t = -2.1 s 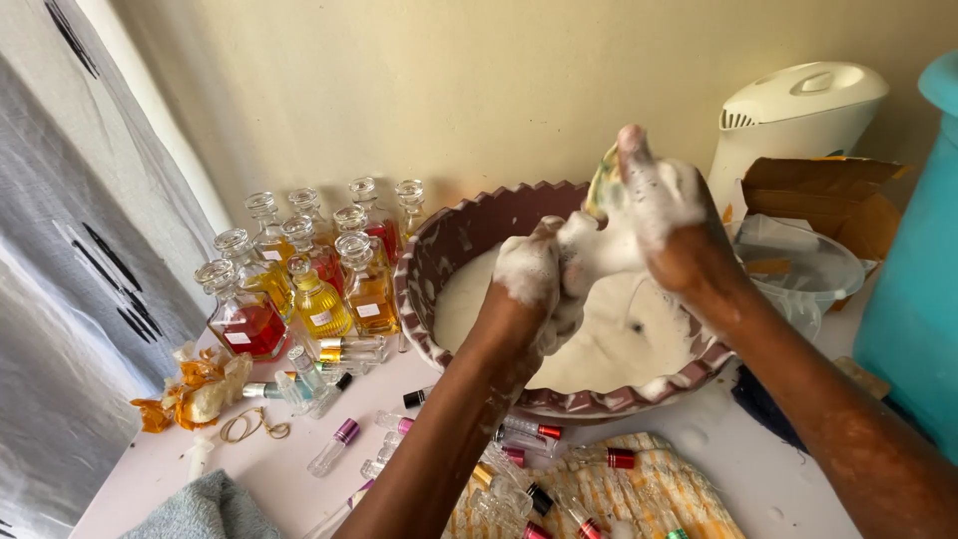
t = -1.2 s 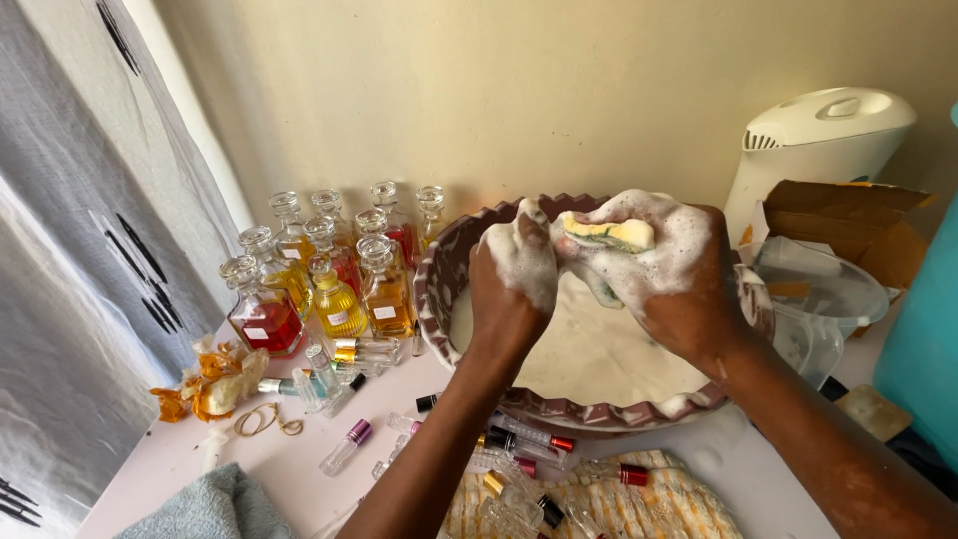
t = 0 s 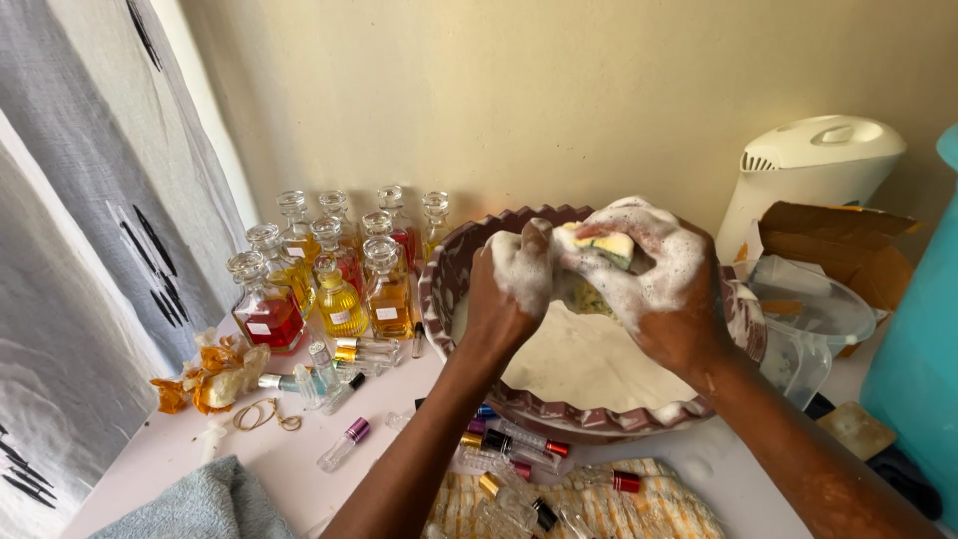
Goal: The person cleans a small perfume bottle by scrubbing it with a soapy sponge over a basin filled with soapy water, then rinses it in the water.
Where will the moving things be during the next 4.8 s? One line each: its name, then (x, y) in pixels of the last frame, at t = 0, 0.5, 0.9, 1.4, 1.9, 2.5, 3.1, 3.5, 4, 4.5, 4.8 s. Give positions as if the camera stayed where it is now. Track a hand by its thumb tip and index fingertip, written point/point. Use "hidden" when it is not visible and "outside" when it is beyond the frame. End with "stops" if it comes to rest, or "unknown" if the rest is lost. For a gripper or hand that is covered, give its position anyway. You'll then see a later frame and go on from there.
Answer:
yellow and green sponge: (596, 262) (589, 250) (596, 258) (604, 249) (592, 270) (583, 250) (591, 262) (605, 246) (617, 239) (604, 230) (610, 228)
small clear perfume bottle with black cap: (555, 255) (552, 253) (547, 240) (551, 234) (552, 252) (546, 248) (549, 248) (551, 237) (570, 239) (545, 227) (545, 228)
left hand: (541, 228)/(545, 288) (542, 223)/(557, 285) (525, 221)/(544, 275) (527, 213)/(568, 256) (538, 223)/(541, 283) (541, 218)/(554, 269) (541, 217)/(557, 281) (532, 216)/(553, 259) (622, 249)/(594, 262) (580, 242)/(561, 224) (590, 240)/(563, 226)
right hand: (569, 254)/(575, 235) (559, 245)/(574, 223) (554, 247)/(584, 237) (575, 218)/(582, 212) (555, 250)/(562, 235) (558, 235)/(561, 215) (552, 250)/(558, 227) (555, 230)/(570, 197) (631, 184)/(622, 156) (571, 245)/(581, 217) (584, 227)/(603, 226)

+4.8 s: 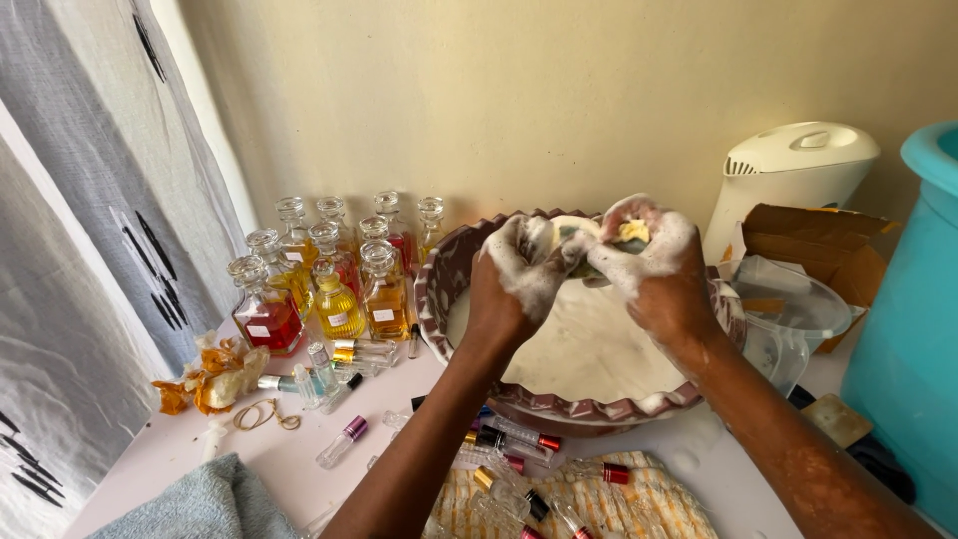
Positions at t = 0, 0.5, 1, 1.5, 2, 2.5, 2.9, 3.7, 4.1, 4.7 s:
yellow and green sponge: (602, 240) (609, 231) (606, 232) (597, 235) (613, 233) (590, 247) (603, 240) (590, 233) (609, 249) (585, 212)
small clear perfume bottle with black cap: (537, 240) (559, 256) (556, 262) (555, 253) (570, 258) (556, 270) (558, 266) (535, 259) (567, 265) (541, 252)
left hand: (582, 252)/(556, 238) (585, 266)/(569, 282) (578, 269)/(567, 280) (571, 268)/(553, 278) (586, 281)/(566, 289) (563, 283)/(558, 279) (561, 286)/(557, 282) (539, 236)/(536, 240) (561, 201)/(582, 226) (528, 198)/(554, 209)
right hand: (576, 239)/(595, 238) (598, 232)/(603, 190) (556, 253)/(571, 218) (566, 232)/(573, 227) (573, 233)/(576, 245) (559, 253)/(570, 259) (558, 246)/(565, 238) (584, 224)/(605, 189) (631, 221)/(616, 186) (593, 228)/(617, 208)

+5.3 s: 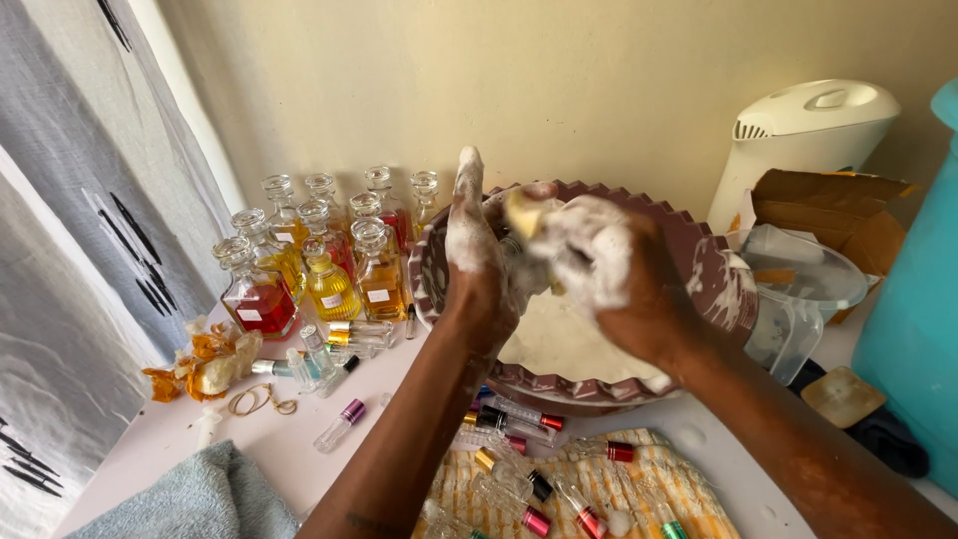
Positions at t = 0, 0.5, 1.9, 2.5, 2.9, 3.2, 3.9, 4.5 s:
yellow and green sponge: (527, 220) (530, 213) (490, 254) (518, 221) (504, 249) (513, 227) (509, 232) (540, 204)
small clear perfume bottle with black cap: (513, 255) (516, 249) (511, 227) (510, 255) (507, 262) (505, 266) (504, 265) (513, 246)
left hand: (461, 155)/(534, 188) (443, 160)/(538, 185) (434, 164)/(516, 190) (443, 163)/(518, 174) (438, 176)/(525, 186) (443, 174)/(529, 185) (450, 183)/(532, 192) (433, 177)/(521, 186)
right hand: (548, 253)/(541, 255) (551, 250)/(539, 245) (504, 279)/(491, 270) (534, 257)/(518, 249) (519, 277)/(511, 261) (518, 265)/(503, 249) (521, 274)/(508, 255) (534, 232)/(533, 215)

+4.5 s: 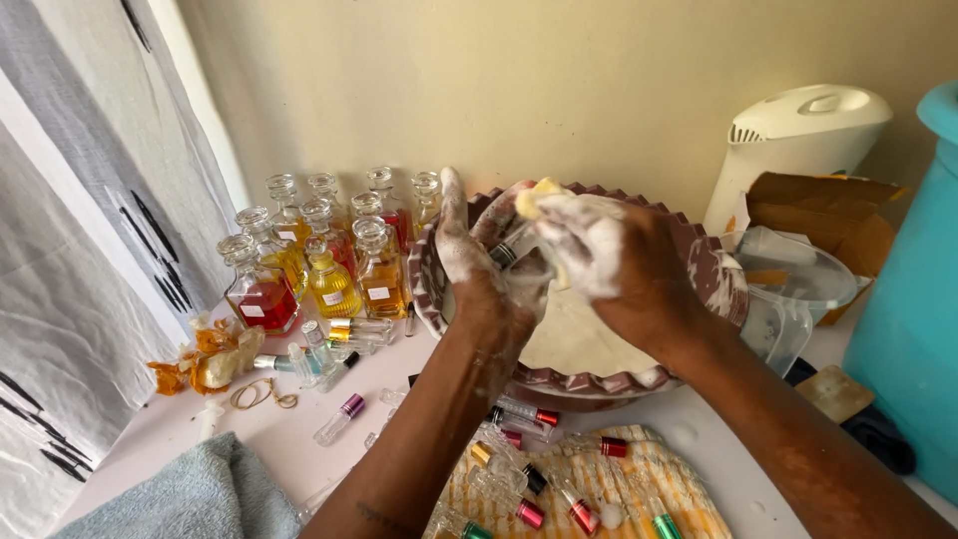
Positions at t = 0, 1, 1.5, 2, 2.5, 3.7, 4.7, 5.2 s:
yellow and green sponge: (540, 207) (520, 218) (519, 257) (512, 252) (513, 210) (537, 228) (587, 221) (606, 232)
small clear perfume bottle with black cap: (513, 249) (520, 262) (510, 269) (512, 262) (513, 255) hidden (581, 255) (549, 231)
left hand: (433, 179)/(522, 189) (516, 182)/(534, 185) (487, 182)/(520, 173) (467, 182)/(511, 188) (506, 180)/(526, 174) (511, 207)/(547, 236) (583, 237)/(589, 304) (550, 198)/(541, 275)
right hand: (534, 235)/(533, 218) (523, 236)/(519, 217) (516, 287)/(510, 264) (528, 267)/(503, 253) (521, 252)/(511, 190) (531, 255)/(533, 233) (590, 176)/(601, 229) (598, 226)/(603, 232)

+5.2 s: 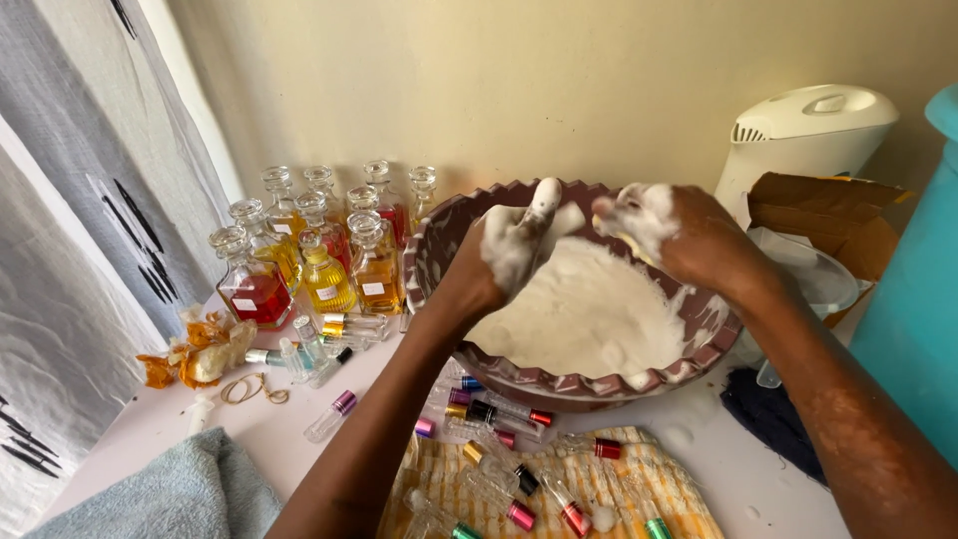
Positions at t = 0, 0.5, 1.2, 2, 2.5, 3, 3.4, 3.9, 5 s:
yellow and green sponge: (617, 228) (645, 335) (567, 213) (556, 223) (578, 209) (653, 195) (640, 313) (594, 223) (544, 226)
small clear perfume bottle with black cap: (560, 225) (501, 249) (545, 253) (541, 260) (559, 262) (566, 255) (558, 258) (540, 250) (525, 261)
left hand: (562, 192)/(551, 269) (522, 189)/(534, 203) (527, 194)/(544, 216) (523, 195)/(546, 219) (571, 234)/(570, 215) (561, 196)/(622, 207) (558, 191)/(571, 202) (594, 239)/(553, 188) (571, 239)/(543, 217)
right hand: (609, 221)/(612, 227) (680, 324)/(627, 299) (552, 216)/(569, 199) (567, 231)/(562, 241) (574, 239)/(579, 231) (647, 230)/(635, 167) (663, 296)/(643, 282) (547, 252)/(561, 232) (544, 258)/(523, 222)

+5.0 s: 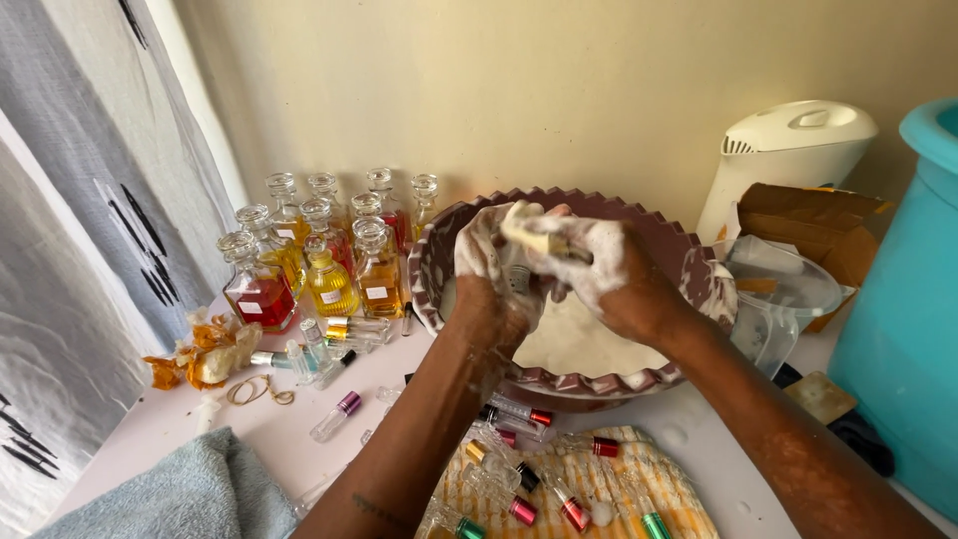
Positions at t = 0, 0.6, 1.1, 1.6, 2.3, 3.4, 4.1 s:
yellow and green sponge: (536, 235) (533, 285) (536, 253) (569, 238) (608, 245) (574, 239) (629, 194)
small clear perfume bottle with black cap: (518, 269) hidden hidden (561, 267) (547, 246) (551, 267) (558, 264)
left hand: (563, 248)/(535, 226) (484, 204)/(532, 202) (459, 188)/(523, 201) (612, 289)/(563, 213) (572, 254)/(561, 273) (561, 277)/(573, 286) (571, 297)/(553, 301)
right hand: (536, 267)/(515, 231) (525, 305)/(497, 274) (509, 286)/(505, 252) (597, 251)/(557, 215) (599, 244)/(595, 247) (572, 258)/(556, 222) (603, 210)/(607, 205)

